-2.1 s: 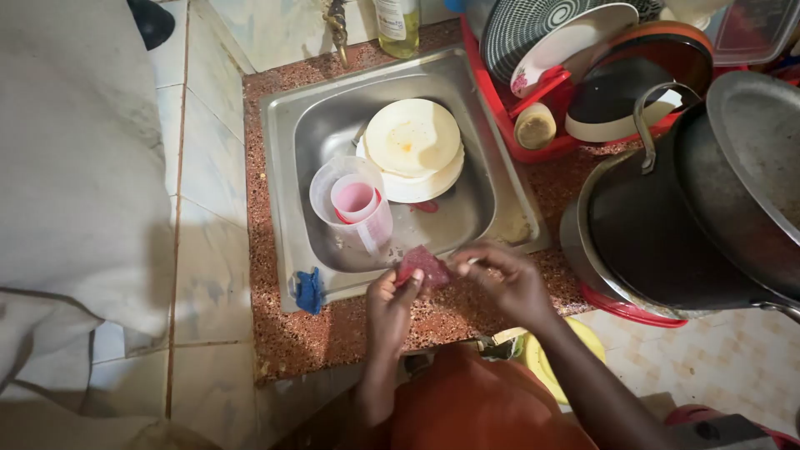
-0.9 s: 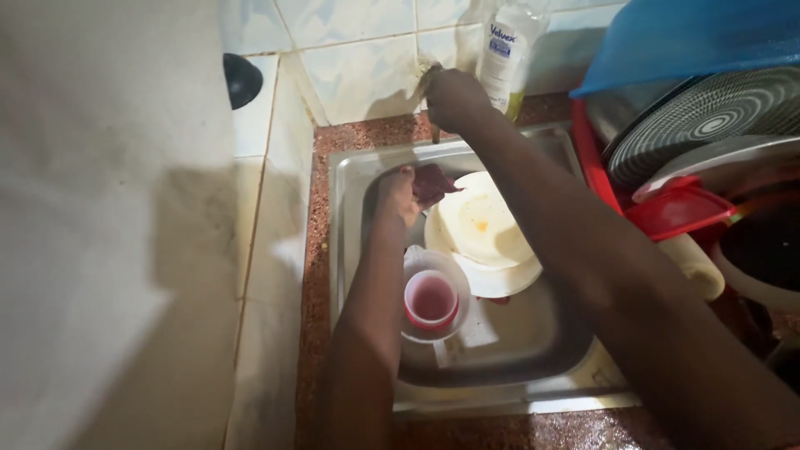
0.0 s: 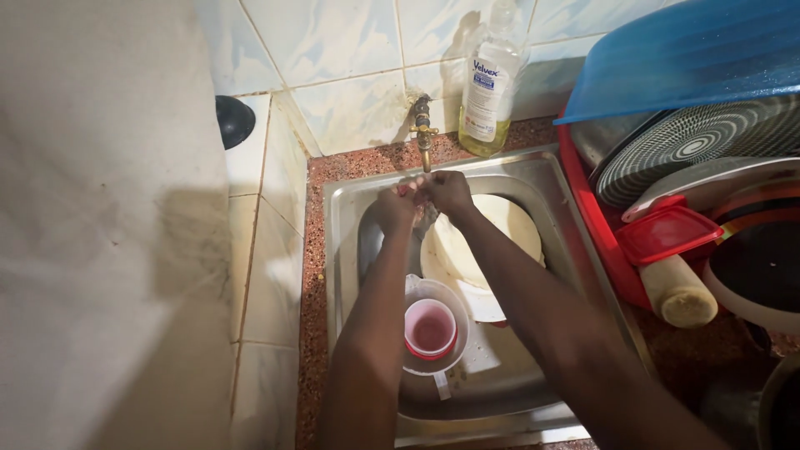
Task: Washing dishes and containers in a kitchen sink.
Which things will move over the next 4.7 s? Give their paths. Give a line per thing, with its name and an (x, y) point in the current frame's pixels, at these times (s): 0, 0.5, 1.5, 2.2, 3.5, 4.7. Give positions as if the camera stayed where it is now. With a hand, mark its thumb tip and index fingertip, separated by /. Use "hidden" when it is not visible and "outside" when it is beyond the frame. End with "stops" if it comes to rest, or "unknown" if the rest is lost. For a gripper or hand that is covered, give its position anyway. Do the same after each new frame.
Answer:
maroon scouring pad: (421, 191) (407, 173) (377, 134) (479, 186) outside outside
clear bottle of yellow dish soap: (489, 90) (489, 90) (504, 160) (607, 422) outside outside
left hand: (414, 186)/(410, 197) (437, 177)/(440, 174) (385, 125)/(389, 145) (490, 195)/(510, 172) outside outside
right hand: (420, 187)/(420, 183) (449, 184)/(443, 163) (478, 181)/(514, 149) (569, 430)/(606, 374) outside outside

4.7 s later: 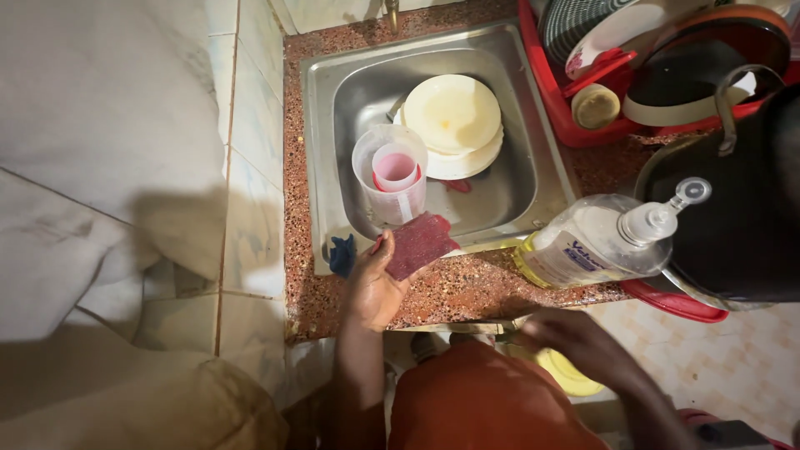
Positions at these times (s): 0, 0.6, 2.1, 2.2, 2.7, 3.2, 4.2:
maroon scouring pad: (419, 245) (417, 262) (426, 249) (427, 250) (409, 239) (399, 247) (391, 243)
clear bottle of yellow dish soap: (594, 244) (594, 244) (594, 244) (594, 244) (505, 229) (502, 240) (499, 248)
left hand: (385, 234)/(410, 219) (383, 259)/(409, 228) (389, 237)/(418, 224) (392, 233)/(423, 224) (374, 228)/(398, 213) (368, 231)/(388, 219) (341, 225)/(392, 214)
right hand: (530, 329)/(525, 332) (565, 306)/(612, 259) (569, 335)/(577, 331) (555, 327)/(573, 304) (517, 267)/(525, 209) (566, 238)/(509, 192) (541, 271)/(517, 211)

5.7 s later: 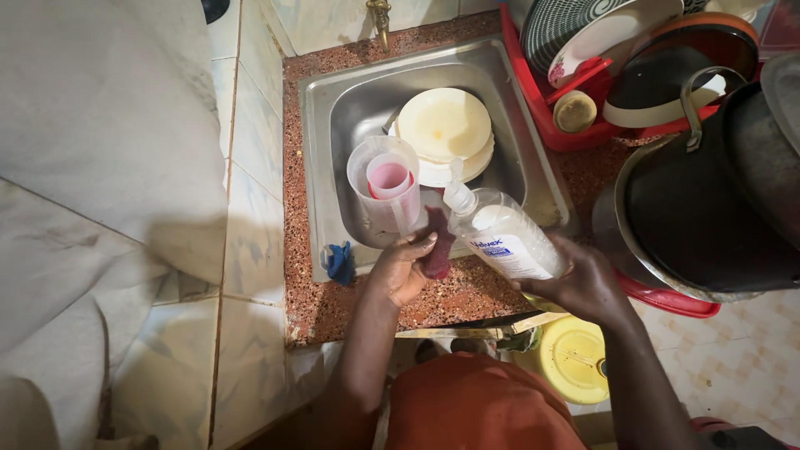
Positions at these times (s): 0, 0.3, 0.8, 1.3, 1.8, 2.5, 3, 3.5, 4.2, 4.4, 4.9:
maroon scouring pad: (435, 243) (389, 201) (346, 176) (356, 168) (347, 159) (336, 144) (383, 115) (470, 158) (530, 229) (545, 242) (519, 237)
clear bottle of yellow dish soap: (510, 244) (495, 224) (444, 168) (433, 145) (446, 110) outside (423, 3) stops
tall translucent plastic tumbler: (389, 177) (389, 177) (389, 177) (389, 177) (389, 177) (389, 177) (389, 177) (399, 171) (475, 161) (485, 197) (397, 139)
left hand: (429, 239)/(436, 224) (400, 198)/(396, 191) (332, 164)/(344, 164) (333, 149)/(347, 150) (336, 150)/(342, 146) (325, 137)/(332, 134) (373, 108)/(376, 101) (401, 189)/(394, 142) (496, 166)/(459, 114) (505, 214)/(473, 171) (428, 136)/(379, 84)
right hand: (516, 286)/(527, 243) (509, 267)/(523, 205) (480, 198)/(450, 142) (471, 169)/(441, 123) (474, 150)/(470, 94) (414, 3)/outside (376, 125)/(371, 113) (470, 153)/(465, 150) (530, 226)/(523, 221) (544, 241)/(535, 235) (518, 234)/(509, 228)

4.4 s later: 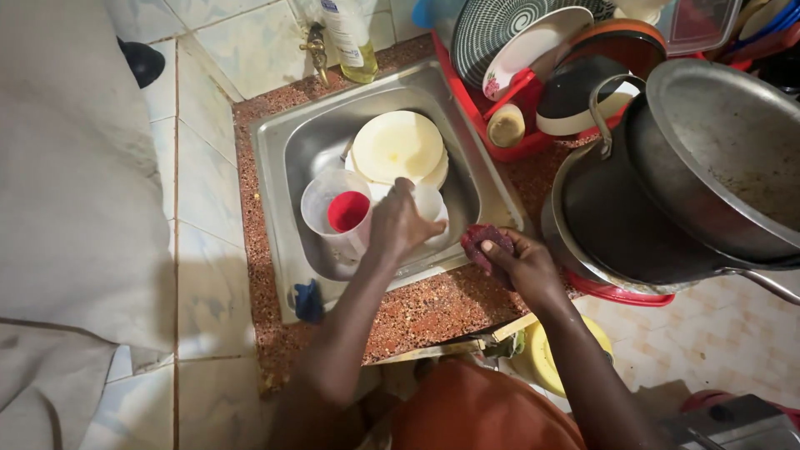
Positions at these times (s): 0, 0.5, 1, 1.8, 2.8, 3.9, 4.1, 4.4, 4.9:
maroon scouring pad: (486, 246) (461, 246) (451, 247) (449, 187) (405, 220) hidden hidden (405, 230) (416, 235)
tall translucent plastic tumbler: (426, 210) (321, 173) (339, 205) (425, 203) (429, 201) (431, 249) (424, 236) (403, 223) (397, 207)
left hand: (445, 225)/(409, 189) (347, 168)/(289, 126) (347, 202)/(299, 168) (387, 154)/(407, 162) (396, 199)/(424, 191) (442, 268)/(450, 239) (459, 248)/(407, 206) (391, 219)/(388, 206) (387, 209)/(387, 197)
right hand: (485, 245)/(477, 240) (459, 244)/(451, 238) (450, 246)/(444, 243) (458, 183)/(449, 164) (419, 237)/(416, 200) (434, 187)/(429, 192) (406, 180)/(426, 200) (420, 229)/(416, 188) (416, 237)/(434, 197)

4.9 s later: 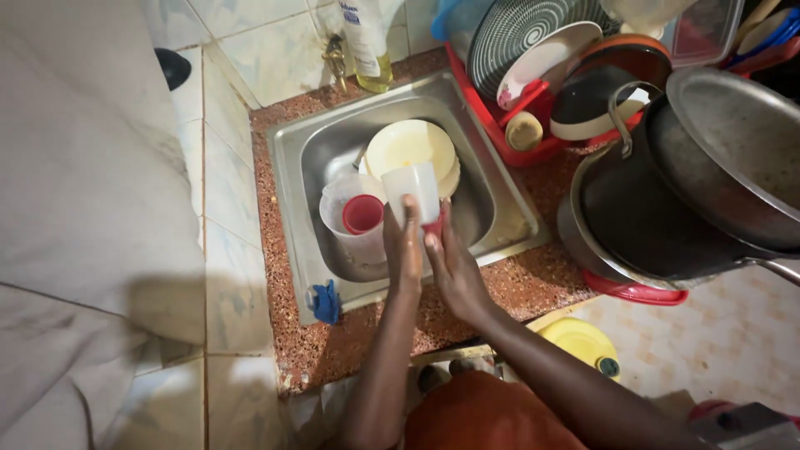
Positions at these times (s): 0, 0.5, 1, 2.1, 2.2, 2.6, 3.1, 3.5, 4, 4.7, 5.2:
maroon scouring pad: (434, 224) (454, 272) (483, 220) hidden hidden (342, 218) hidden hidden hidden (322, 207) (333, 179)
clear bottle of yellow dish soap: (365, 41) (365, 41) (365, 41) (365, 41) (365, 41) (369, 19) (327, 33) (354, 51) (365, 55) (359, 22) (368, 31)
tall translucent plastic tumbler: (412, 200) (431, 210) (434, 244) (365, 219) (354, 225) (334, 224) (311, 216) (323, 214) (323, 213) (326, 207) (322, 176)
left hand: (406, 198)/(402, 191) (466, 237)/(407, 200) (447, 264)/(409, 215) (384, 249)/(363, 211) (372, 253)/(360, 227) (365, 246)/(332, 221) (339, 233)/(303, 214) (351, 234)/(310, 212) (353, 235)/(310, 211) (334, 223)/(302, 203) (338, 214)/(304, 178)
right hand: (436, 223)/(449, 189) (449, 228)/(434, 232) (501, 198)/(482, 220) (384, 94)/(405, 66) (374, 72)/(406, 31) (359, 35)/(373, 6) (330, 51)/(284, 6) (355, 78)/(313, 95) (352, 84)/(322, 101) (348, 29)/(355, 6) (382, 44)/(387, 26)

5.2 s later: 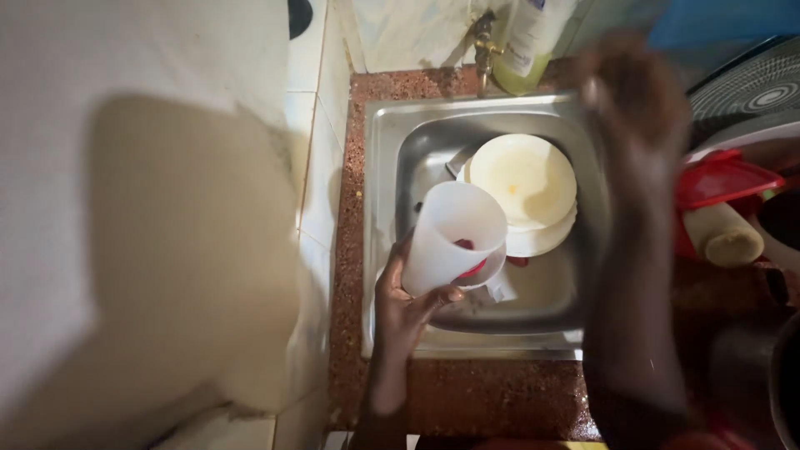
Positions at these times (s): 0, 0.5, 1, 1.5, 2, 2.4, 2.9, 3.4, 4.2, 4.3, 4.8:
maroon scouring pad: (462, 246) hidden hidden hidden hidden hidden hidden hidden (590, 299) (582, 309) hidden
tall translucent plastic tumbler: (450, 238) (447, 292) (477, 298) (489, 308) (499, 309) (497, 310) (497, 291) (483, 270) (549, 327) (542, 339) (542, 342)
left hand: (459, 295)/(424, 228) (397, 270)/(405, 258) (447, 247)/(444, 244) (460, 256)/(457, 254) (471, 252)/(475, 254) (476, 250)/(477, 251) (503, 278)/(479, 259) (492, 259)/(500, 249) (425, 344)/(534, 300) (551, 373)/(559, 311) (579, 376)/(561, 310)
right hand: (584, 101)/(599, 79) (492, 370)/(462, 315) (495, 347)/(458, 313) (501, 355)/(476, 327) (497, 357)/(479, 314) (486, 371)/(489, 322) (514, 336)/(510, 318) (512, 367)/(483, 323) (619, 273)/(586, 272) (607, 275)/(571, 285) (566, 247)/(565, 290)

